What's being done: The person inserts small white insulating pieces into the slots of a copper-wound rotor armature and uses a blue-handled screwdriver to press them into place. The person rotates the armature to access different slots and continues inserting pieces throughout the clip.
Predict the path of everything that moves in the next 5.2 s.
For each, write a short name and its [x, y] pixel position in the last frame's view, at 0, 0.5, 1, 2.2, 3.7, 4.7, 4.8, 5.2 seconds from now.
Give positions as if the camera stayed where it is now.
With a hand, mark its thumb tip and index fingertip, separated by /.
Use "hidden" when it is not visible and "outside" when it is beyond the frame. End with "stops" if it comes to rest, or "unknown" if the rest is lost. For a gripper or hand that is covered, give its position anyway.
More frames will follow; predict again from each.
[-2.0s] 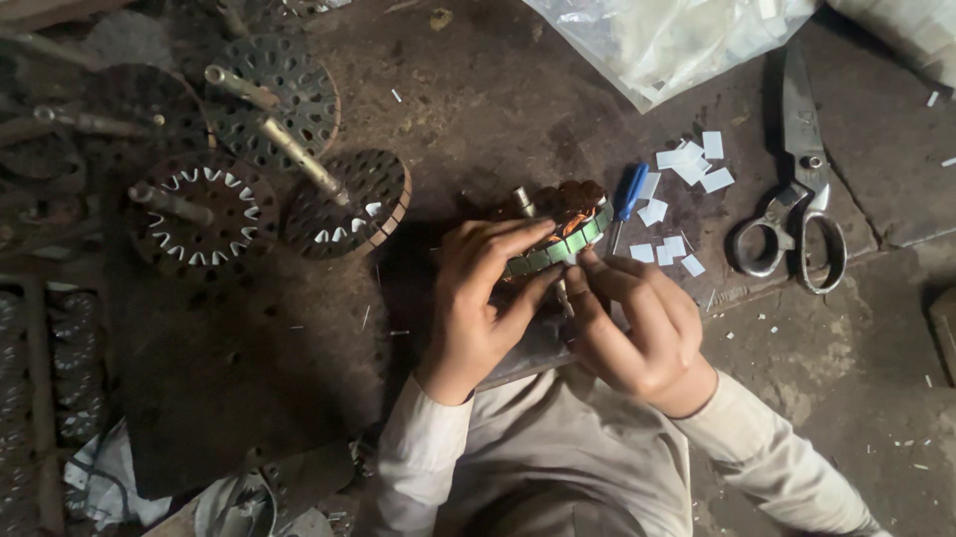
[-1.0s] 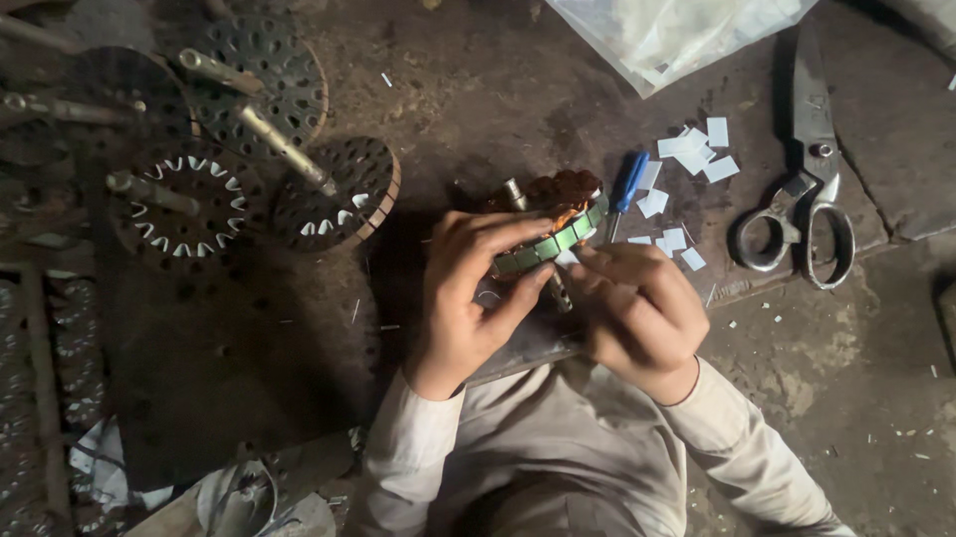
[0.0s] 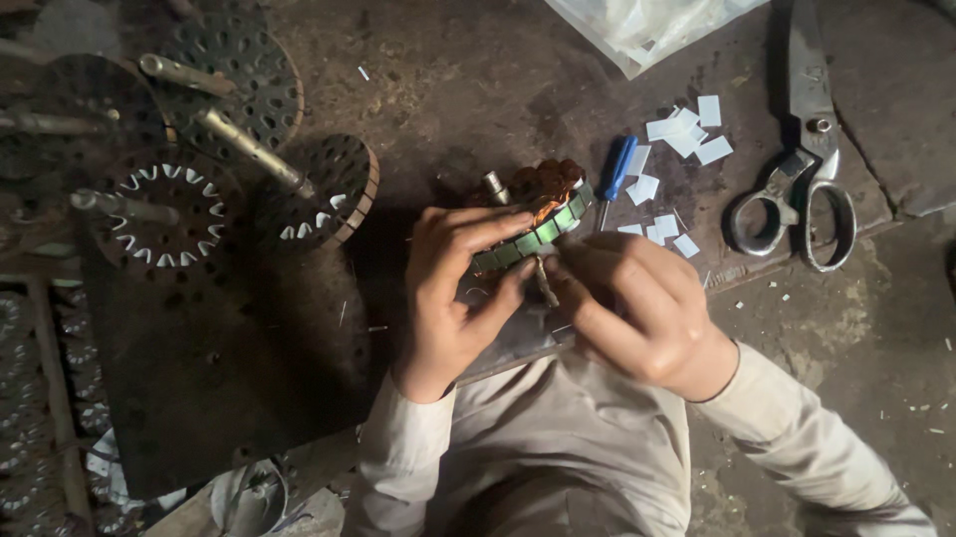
copper-wound green armature: [526, 231] [528, 229] [527, 228] [519, 162] [516, 146] stops
blue-handled screwdriver: [612, 183] [612, 183] [612, 183] [676, 124] [678, 184] [692, 170] [697, 175] [667, 188]
left hand: [524, 262]/[519, 221] [526, 261]/[522, 219] [537, 263]/[516, 215] [511, 167]/[504, 112] [512, 165]/[500, 120] stops
right hand: [569, 309]/[566, 267] [550, 272]/[554, 267] [669, 398]/[678, 382] [678, 158]/[668, 165] [648, 177]/[739, 169] [728, 188]/[726, 146] [715, 185]/[721, 152] [651, 181]/[681, 166]

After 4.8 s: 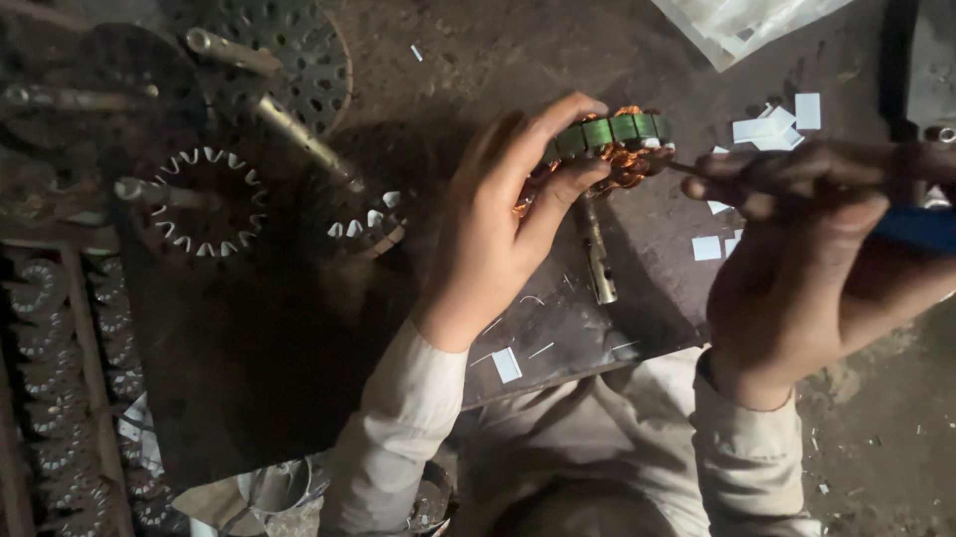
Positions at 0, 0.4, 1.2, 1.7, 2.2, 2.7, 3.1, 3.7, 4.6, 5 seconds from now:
copper-wound green armature: [596, 148] [601, 147] [603, 154] [599, 155] [598, 153] [604, 152] [608, 150] [604, 150] [610, 153] [613, 174]
blue-handled screwdriver: [851, 213] [822, 239] [780, 289] [789, 274] [803, 269] [828, 234] [860, 199] [850, 151] [650, 137] [650, 137]
left hand: [597, 167]/[583, 112] [595, 173]/[582, 110] [590, 176]/[587, 114] [595, 178]/[588, 115] [592, 176]/[586, 111] [586, 184]/[588, 118] [601, 179]/[594, 115] [604, 174]/[596, 113] [602, 179]/[596, 116] [615, 193]/[603, 137]
right hand: [869, 225]/[881, 179] [792, 221]/[832, 201] [743, 247]/[794, 248] [740, 257]/[813, 247] [770, 259]/[846, 208] [801, 211]/[900, 192] [888, 213]/[902, 179] [871, 169]/[882, 124] [727, 347]/[748, 315] [719, 339]/[752, 330]

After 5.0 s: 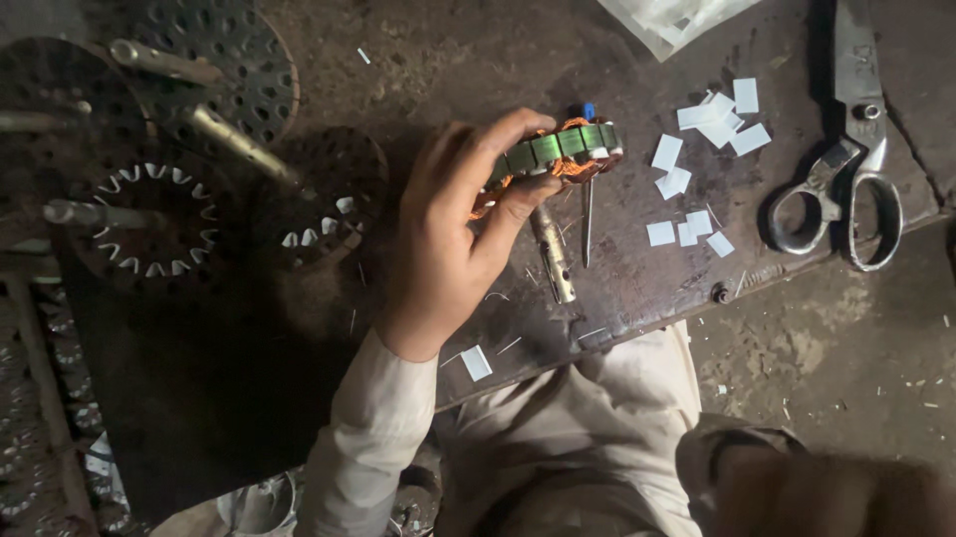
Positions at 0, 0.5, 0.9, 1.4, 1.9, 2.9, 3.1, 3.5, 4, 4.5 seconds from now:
copper-wound green armature: [548, 161] [550, 179] [554, 202] [561, 207] [562, 203] [567, 205] [567, 200] [562, 202] [565, 205] [565, 214]
small white insulating piece: hidden [609, 219] [607, 225] [609, 240] [610, 229] [610, 230] [608, 230] [597, 230] hidden hidden
left hand: [552, 179]/[534, 126] [558, 204]/[546, 147] [579, 237]/[579, 175] [585, 244]/[590, 185] [582, 241]/[593, 182] [573, 255]/[597, 182] [574, 253]/[600, 185] [579, 264]/[597, 187] [591, 271]/[591, 198] [598, 253]/[574, 186]
right hand: [661, 312]/[689, 300] [636, 236]/[658, 226] [632, 245]/[647, 233] [641, 266]/[647, 252] [622, 264]/[619, 233] [612, 284]/[623, 234] [594, 258]/[609, 233] [577, 280]/[597, 243] [615, 290]/[610, 243] [586, 269]/[619, 180]

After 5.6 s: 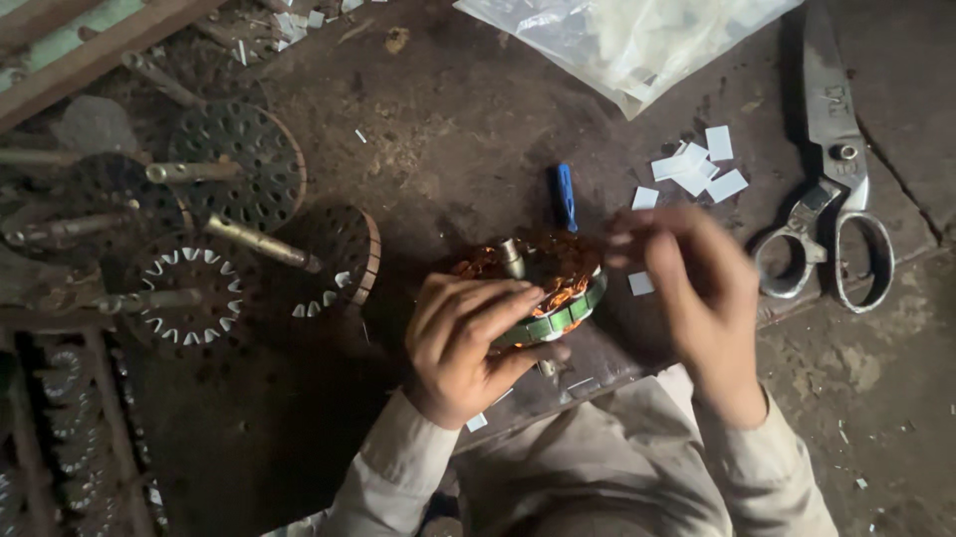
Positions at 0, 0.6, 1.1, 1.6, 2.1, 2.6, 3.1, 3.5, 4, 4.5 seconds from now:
blue-handled screwdriver: [568, 209] [712, 137] [681, 400] [616, 302] [778, 358] [715, 335] [604, 276] [641, 345] [597, 356] [629, 364]
left hand: [568, 356]/[530, 291] [566, 343]/[523, 297] [564, 349]/[522, 296] [567, 347]/[538, 292] [561, 340]/[537, 294] [572, 344]/[540, 297] [559, 340]/[539, 298] [560, 341]/[536, 284] [563, 333]/[530, 285] [556, 348]/[541, 290]
right hand: [650, 227]/[626, 214] [701, 186]/[735, 128] [622, 388]/[634, 358] [583, 290]/[629, 263] [743, 326]/[789, 300] [680, 332]/[730, 299] [588, 306]/[600, 259] [567, 371]/[597, 286] [557, 335]/[567, 271] [563, 365]/[567, 282]

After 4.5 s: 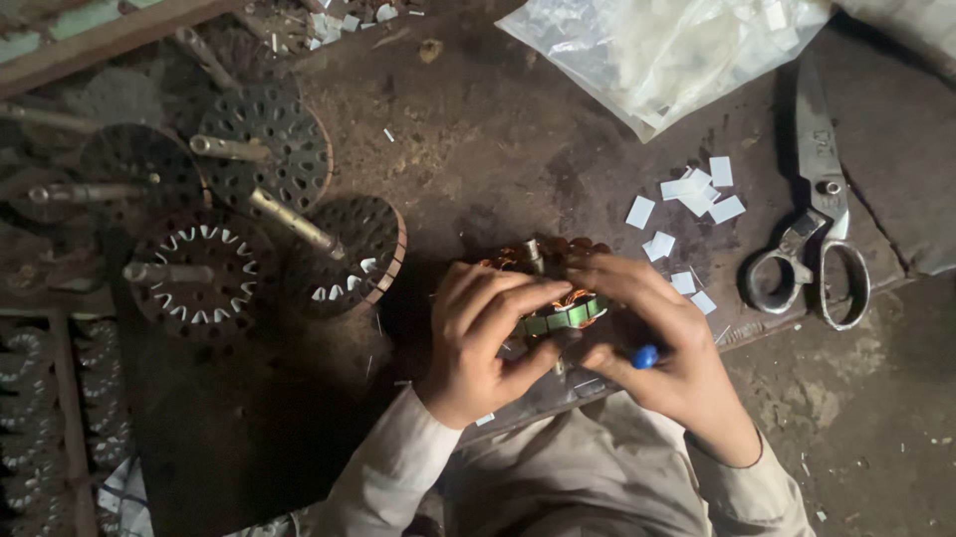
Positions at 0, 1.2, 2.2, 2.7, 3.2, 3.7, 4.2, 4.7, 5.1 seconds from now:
copper-wound green armature: [544, 297] [568, 280] [570, 276] [570, 285] [576, 283] [583, 281] [582, 276] [594, 287] [574, 281]
blue-handled screwdriver: [639, 357] [758, 371] [757, 398] [719, 424] [737, 400] [748, 400] [660, 323] stops
small white insulating piece: [683, 282] [683, 282] [683, 282] [683, 282] [683, 282] [683, 282] [683, 282] [630, 328] [583, 370]
left hand: [569, 341]/[559, 283] [577, 305]/[569, 275] [574, 305]/[563, 261] [576, 319]/[576, 272] [578, 310]/[578, 271] [590, 302]/[581, 268] [583, 296]/[573, 264] [585, 320]/[575, 276] [563, 371]/[570, 344]
right hand: [573, 359]/[581, 281] [801, 348]/[730, 327] [811, 374]/[734, 359] [675, 354]/[656, 346] [717, 366]/[691, 343] [695, 330]/[706, 318] [694, 302]/[695, 261] [706, 293]/[721, 264] [603, 409]/[611, 404]

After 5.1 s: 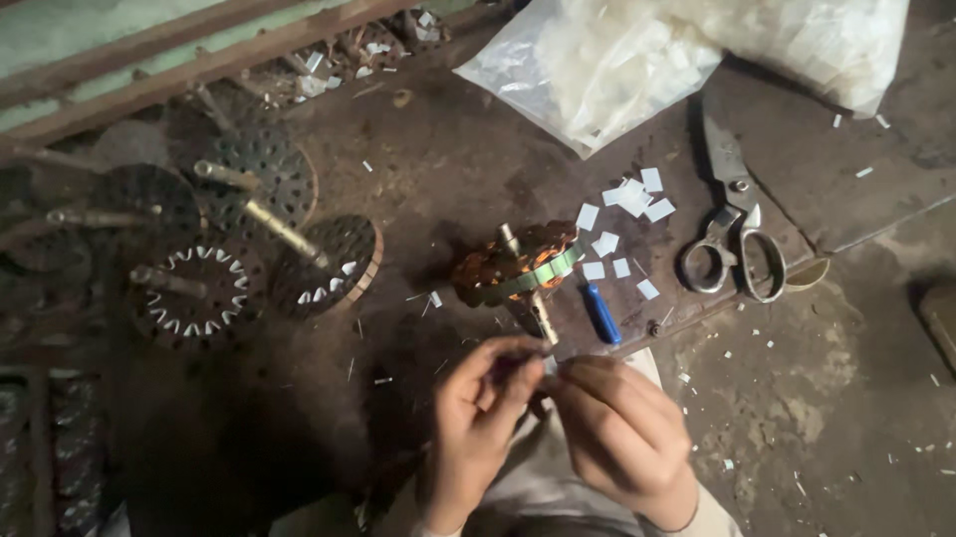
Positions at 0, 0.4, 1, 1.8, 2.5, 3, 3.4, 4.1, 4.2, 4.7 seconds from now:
small white insulating piece: [548, 365] [483, 346] [478, 371] [428, 423] [354, 402] [294, 384] stops
small white insulating piece: [593, 270] [593, 270] [593, 270] [593, 270] hidden hidden [612, 373] [527, 370] stops
left hand: [533, 373]/[538, 350] [480, 369]/[471, 340] [475, 382]/[471, 372] [419, 425]/[429, 402] [309, 423]/[335, 391] [240, 452]/[264, 420] [447, 432]/[427, 391] [517, 377]/[513, 360] [523, 376]/[516, 359] [519, 373]/[511, 351]
right hand: [567, 397]/[570, 384] [514, 364]/[512, 349] [501, 383]/[499, 367] [586, 321]/[584, 303] [617, 292]/[619, 263] [651, 379]/[634, 342] [631, 387]/[624, 359] [549, 377]/[549, 357] [550, 380]/[551, 358] [547, 379]/[542, 352]

